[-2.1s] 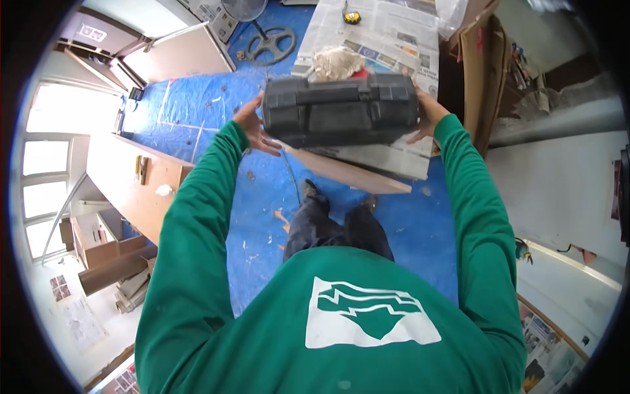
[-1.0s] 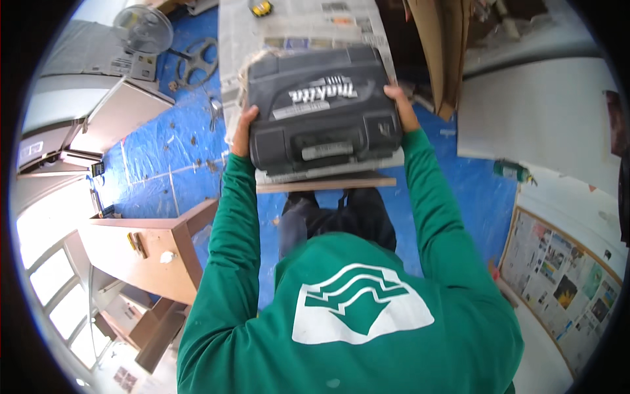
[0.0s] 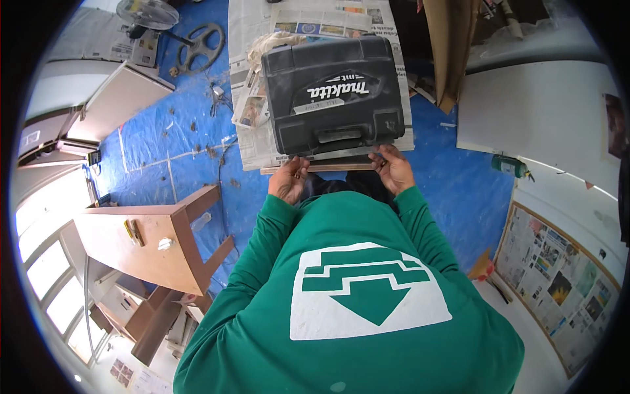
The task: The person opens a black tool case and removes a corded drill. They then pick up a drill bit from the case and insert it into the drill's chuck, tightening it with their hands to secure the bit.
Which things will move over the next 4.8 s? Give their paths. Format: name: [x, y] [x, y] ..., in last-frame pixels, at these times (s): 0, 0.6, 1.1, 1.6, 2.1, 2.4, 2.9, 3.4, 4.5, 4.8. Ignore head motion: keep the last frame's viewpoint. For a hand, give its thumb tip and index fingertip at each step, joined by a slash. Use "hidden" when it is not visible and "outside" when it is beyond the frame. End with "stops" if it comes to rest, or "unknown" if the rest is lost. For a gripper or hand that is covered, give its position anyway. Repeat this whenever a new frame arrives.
black Makita tool case: [333, 96] [333, 96] [339, 91] [327, 71] [338, 60] [331, 63] [321, 55] stops
teal corded drill: hidden hidden hidden [347, 65] [347, 65] [347, 65] [346, 64] [353, 43] [323, 152] [270, 199]
left hand: [294, 159]/[297, 157] [280, 160]/[279, 155] [272, 131]/[259, 108] [227, 8]/[226, 1] [302, 324]/[315, 308] [198, 199]/[206, 181] [302, 126]/[289, 116] [308, 108]/[299, 113] [278, 116]/[319, 121] [225, 173]/[267, 159]
right hand: [384, 146]/[380, 146] [388, 144]/[390, 141] [401, 113]/[426, 86] outside outside outside [356, 80]/[377, 70] [371, 58]/[386, 55] [353, 201]/[365, 164] [360, 140]/[381, 107]

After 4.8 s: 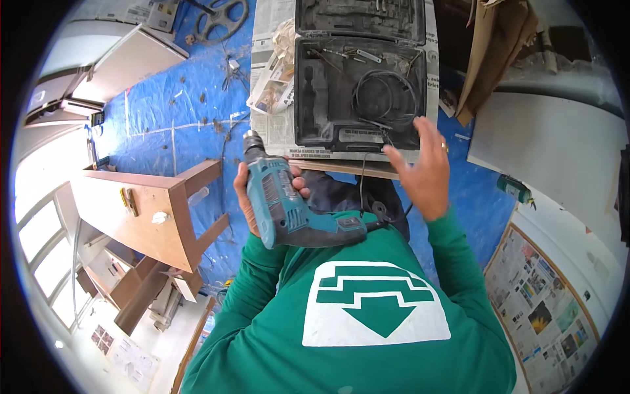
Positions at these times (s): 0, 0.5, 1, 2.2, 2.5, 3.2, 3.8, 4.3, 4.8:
teal corded drill: [282, 202] [274, 215] [274, 220] [174, 244] [178, 279] [147, 274] [233, 133] [251, 116] [255, 116]
rusty spade bit: [328, 60] [328, 60] [328, 60] [328, 60] [328, 60] [328, 60] [323, 59] [341, 52] [371, 18]
left hand: [237, 168]/[286, 157] [222, 183]/[280, 162] [219, 188]/[276, 160] [123, 201]/[160, 162] [120, 265]/[144, 208] [92, 277]/[91, 205] [211, 99]/[252, 98] [244, 83]/[276, 94] [246, 83]/[281, 93]
right hand: [388, 152]/[417, 123] [396, 116]/[402, 114] [467, 83]/[454, 79] [346, 204]/[349, 199] [324, 210]/[314, 200] [350, 91]/[352, 83] [342, 76]/[344, 68] [366, 64]/[368, 55] [392, 19]/[397, 17]

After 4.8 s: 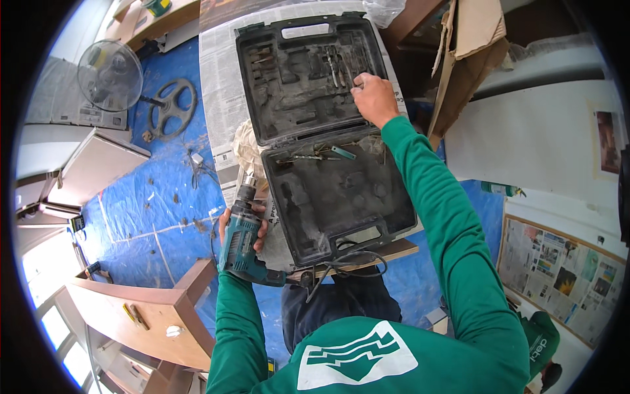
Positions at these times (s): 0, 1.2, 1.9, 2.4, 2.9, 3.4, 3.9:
rusty spade bit: [330, 96] [336, 107] stops
thick silver masonry bit: [308, 157] [311, 158] [347, 102] stops
thin twist drill bit: hidden hidden hidden hidden hidden [336, 144] [377, 192]
left hand: [222, 208]/[261, 209] [226, 204]/[267, 205] [225, 205]/[267, 205] [224, 204]/[266, 204] [224, 204]/[266, 204] [225, 203]/[268, 203] [231, 198]/[269, 201]
right hand: [352, 90]/[355, 84] [331, 164]/[335, 160] [346, 132]/[350, 129] [349, 189]/[343, 172] [350, 190]/[346, 174] [329, 149]/[342, 150] [393, 186]/[374, 185]

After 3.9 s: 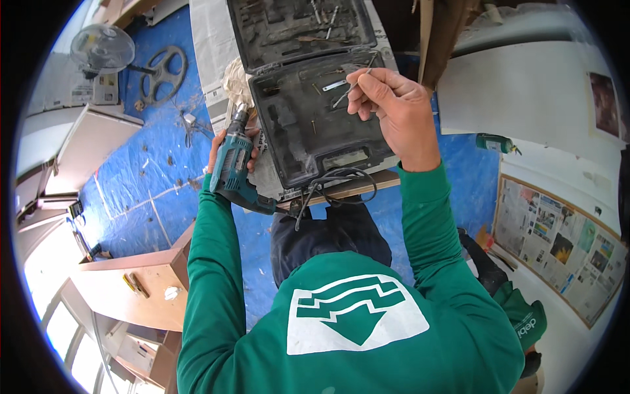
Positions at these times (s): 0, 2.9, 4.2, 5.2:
thin twist drill bit: [352, 85] hidden hidden [270, 223]

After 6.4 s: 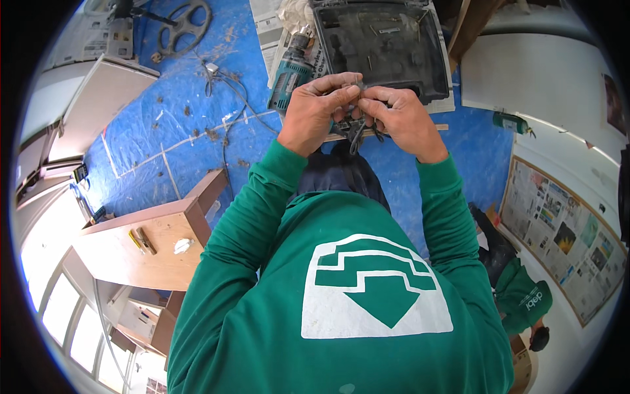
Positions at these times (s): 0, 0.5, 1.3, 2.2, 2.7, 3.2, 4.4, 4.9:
teal corded drill: [290, 81] [290, 81] [292, 88] [287, 139] [335, 184] [378, 184] [391, 197] [362, 200]
thin twist drill bit: [362, 94] [361, 102] [355, 151] hidden hidden hidden hidden hidden
left hand: [355, 89]/[358, 80] [357, 93]/[361, 86] [309, 47]/[289, 46] [291, 110]/[279, 96] [340, 202]/[351, 152] [405, 207]/[414, 144] [435, 204]/[442, 167] [382, 110]/[383, 95]
right hand: [364, 103]/[357, 108] [362, 107]/[358, 112] [354, 155]/[352, 152] [303, 182]/[319, 160] [334, 217]/[349, 207] [355, 226]/[364, 211] [368, 229]/[381, 220] [347, 226]/[359, 220]

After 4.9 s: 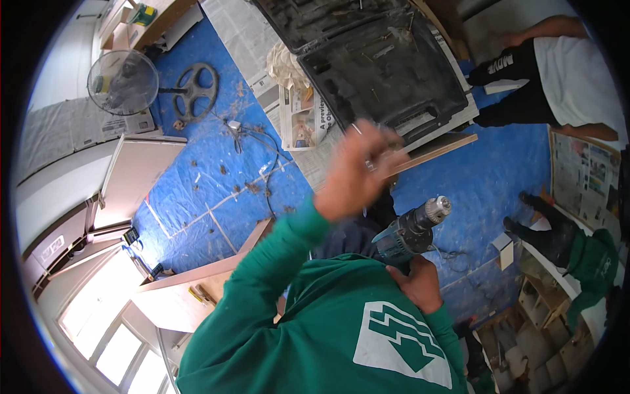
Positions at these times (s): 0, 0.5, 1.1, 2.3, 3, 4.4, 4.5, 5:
teal corded drill: [406, 236] [409, 245] [418, 244] [421, 242] [448, 242] [384, 270] [392, 277] [434, 323]
left hand: [396, 156]/[392, 138] [325, 60]/[330, 53] [322, 57]/[322, 54] [453, 266]/[467, 189] [439, 266]/[450, 224] [409, 302]/[420, 281] [419, 302]/[420, 290] [477, 301]/[468, 291]
right hand: [392, 270]/[404, 260] [391, 275]/[403, 264] [396, 273]/[408, 262] [402, 266]/[415, 253] [444, 276]/[453, 262] [369, 288]/[383, 275] [382, 292]/[393, 276] [531, 309]/[554, 277]

